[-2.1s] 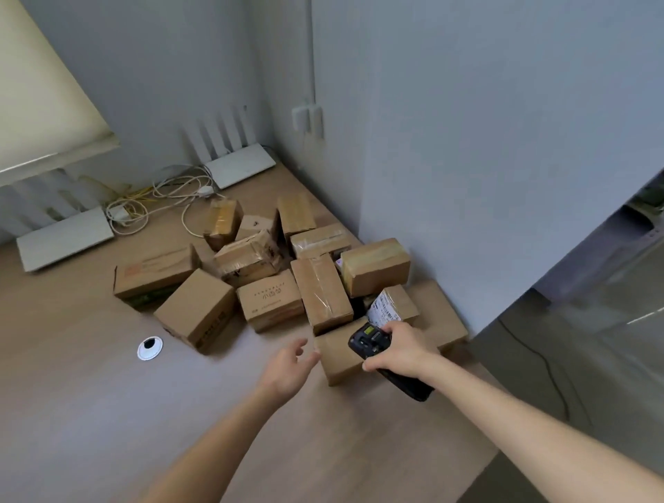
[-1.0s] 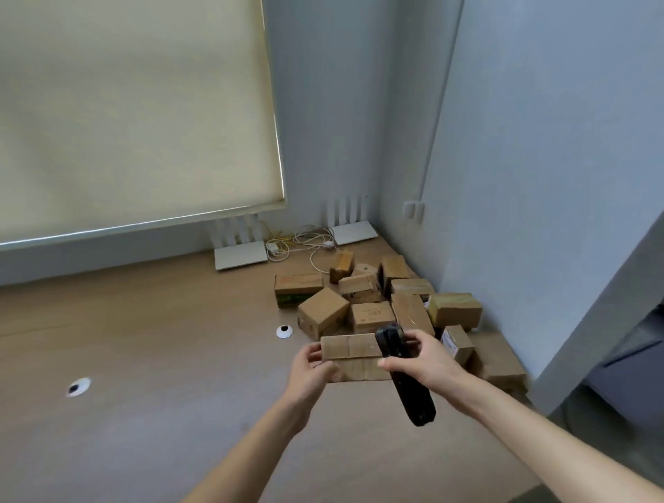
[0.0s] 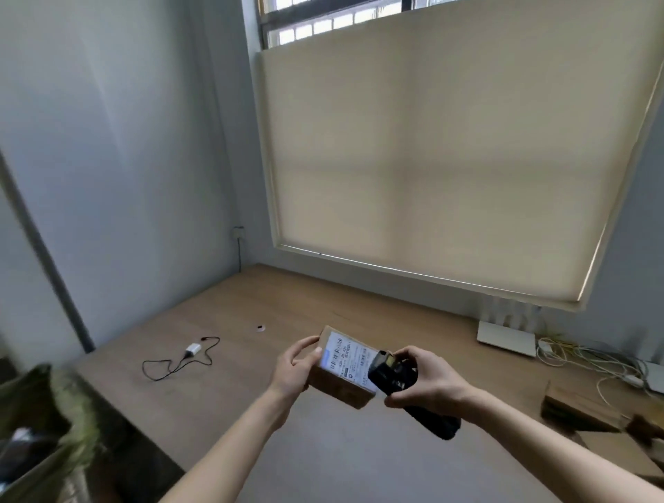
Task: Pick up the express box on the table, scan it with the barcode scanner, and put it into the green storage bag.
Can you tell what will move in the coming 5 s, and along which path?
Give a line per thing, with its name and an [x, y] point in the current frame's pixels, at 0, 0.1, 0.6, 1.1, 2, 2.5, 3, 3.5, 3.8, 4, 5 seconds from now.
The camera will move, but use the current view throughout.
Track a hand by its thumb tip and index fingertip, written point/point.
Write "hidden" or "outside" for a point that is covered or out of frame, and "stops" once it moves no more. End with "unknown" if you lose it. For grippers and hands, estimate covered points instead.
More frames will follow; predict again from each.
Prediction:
black handheld barcode scanner: [413, 394] [393, 389] [312, 381] [246, 384] outside outside outside [16, 383] [97, 345] [165, 349] outside
small cardboard box with white and blue label: [345, 367] [320, 367] [219, 380] [143, 388] outside outside outside outside hidden hidden hidden
left hand: [321, 351]/[322, 340] [295, 353]/[296, 341] [197, 362]/[200, 349] [125, 369]/[132, 355] outside outside outside outside [46, 327]/[59, 322] [128, 319]/[139, 311] outside/[656, 481]
right hand: [389, 407]/[392, 366] [372, 406]/[370, 362] [289, 405]/[292, 359] [221, 410]/[226, 363] outside outside outside outside/[17, 367] [73, 352]/[102, 332] [142, 354]/[169, 334] outside

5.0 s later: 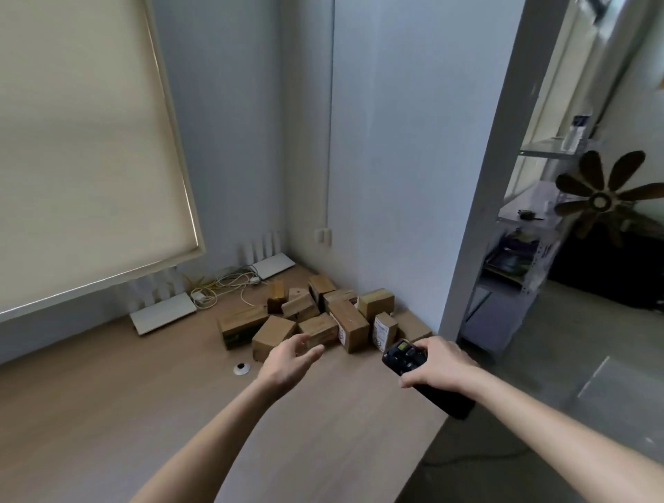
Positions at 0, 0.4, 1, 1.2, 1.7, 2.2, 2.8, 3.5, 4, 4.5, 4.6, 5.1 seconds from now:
black handheld barcode scanner: [427, 379] [442, 339] [422, 333] [410, 335] [413, 320] [413, 310] [395, 311] [378, 333] [352, 336] [319, 355] [315, 358] [288, 386]
slim cardboard box with handwritten numbers on its label: [385, 331] [385, 331] [385, 331] [384, 328] [390, 319] [383, 307] [353, 308] [331, 329] [275, 359] [237, 383] [232, 387] [184, 429]
left hand: [324, 344]/[310, 333] [365, 310]/[354, 305] [385, 311]/[376, 310] [382, 314]/[375, 311] [386, 310]/[387, 308] [391, 311]/[378, 294] [347, 292]/[334, 295] [314, 317]/[301, 300] [248, 347]/[237, 328] [201, 374]/[191, 351] [195, 379]/[185, 357] [125, 438]/[116, 406]
right hand: [392, 384]/[406, 346] [415, 338]/[428, 321] [406, 327]/[414, 328] [397, 324]/[401, 329] [400, 308]/[405, 312] [398, 298]/[398, 292] [375, 310]/[376, 296] [355, 332]/[355, 312] [341, 361]/[316, 320] [310, 383]/[283, 343] [309, 386]/[280, 345] [279, 426]/[242, 379]

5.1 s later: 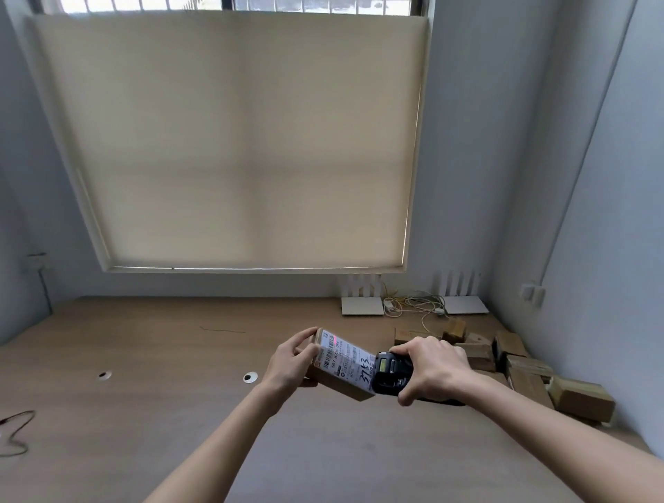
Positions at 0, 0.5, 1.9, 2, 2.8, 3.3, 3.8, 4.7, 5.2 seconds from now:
black handheld barcode scanner: [415, 379] [264, 384] outside outside outside [13, 408] [419, 465] [643, 405] [637, 400]
slim cardboard box with handwritten numbers on its label: [343, 364] [190, 385] outside outside outside hidden hidden hidden hidden
left hand: [317, 346]/[319, 328] [157, 370]/[165, 348] outside outside outside outside [322, 381]/[328, 358] [548, 356]/[539, 349] [567, 380]/[550, 375]
right hand: [397, 399]/[386, 355] [240, 414]/[240, 366] outside outside outside outside/[17, 389] [367, 457]/[409, 409] [601, 387]/[627, 379] [607, 387]/[620, 387]

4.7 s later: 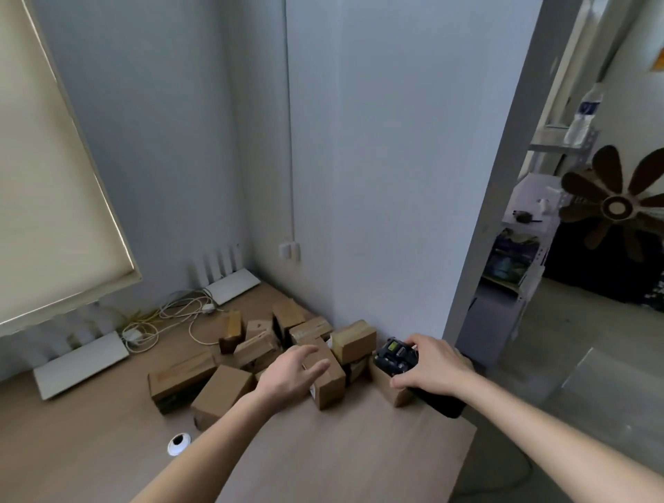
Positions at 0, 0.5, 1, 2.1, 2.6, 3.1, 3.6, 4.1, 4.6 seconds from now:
black handheld barcode scanner: [418, 378] [392, 331] [379, 328] [411, 388] [417, 384] [415, 388] [372, 450] hidden hidden
yellow-taped cardboard box with black characters on its label: [353, 341] [353, 341] [350, 339] [333, 353] [298, 371] [289, 387] [224, 439] hidden hidden
left hand: [329, 359]/[318, 346] [344, 341]/[330, 339] [340, 336]/[332, 340] [324, 349]/[312, 328] [278, 365]/[273, 343] [268, 381]/[262, 356] [175, 477]/[141, 450] unknown
right hand: [387, 382]/[396, 347] [373, 334]/[378, 323] [365, 332]/[368, 319] [396, 410]/[378, 360] [404, 422]/[375, 369] [404, 424]/[377, 371] outside/[314, 428] unknown

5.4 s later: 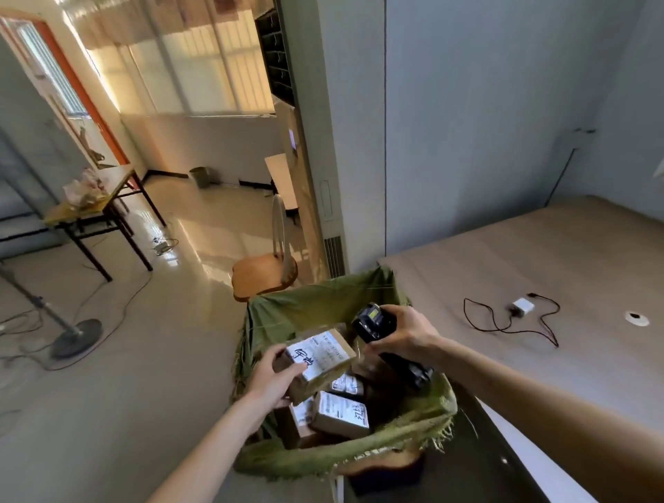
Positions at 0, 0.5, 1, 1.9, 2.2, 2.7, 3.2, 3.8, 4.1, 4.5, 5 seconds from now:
black handheld barcode scanner: [392, 345] [427, 339] [592, 375] hidden hidden hidden hidden hidden hidden hidden hidden
yellow-taped cardboard box with black characters on its label: [316, 363] [368, 404] stops
left hand: [306, 364]/[292, 346] [360, 343]/[352, 327] [476, 316]/[468, 276] unknown
right hand: [363, 354]/[368, 322] [401, 345]/[406, 317] [543, 368]/[572, 320] unknown

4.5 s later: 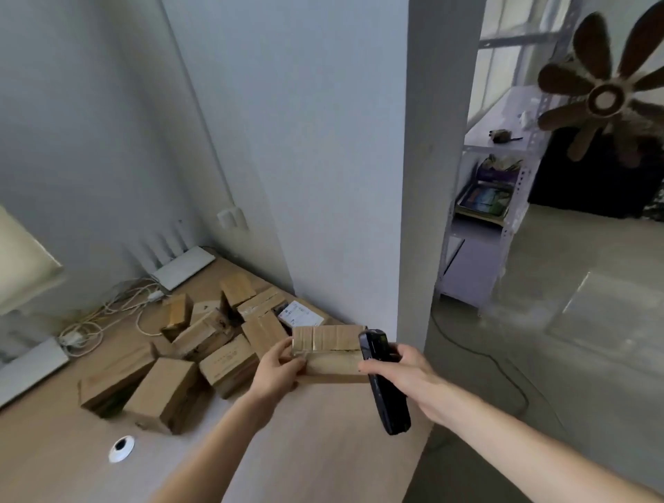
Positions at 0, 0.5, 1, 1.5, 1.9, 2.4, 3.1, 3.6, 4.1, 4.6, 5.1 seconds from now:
black handheld barcode scanner: [384, 382] [349, 444] outside outside outside outside hidden hidden hidden hidden hidden
larger cardboard box with handwritten digits beside its label: [330, 354] [227, 393] [177, 482] outside hidden hidden hidden hidden hidden hidden hidden
left hand: [303, 359]/[302, 343] [158, 384]/[174, 366] outside/[71, 465] unknown
right hand: [358, 366]/[375, 349] [291, 455]/[319, 374] outside/[310, 449] outside outside unknown

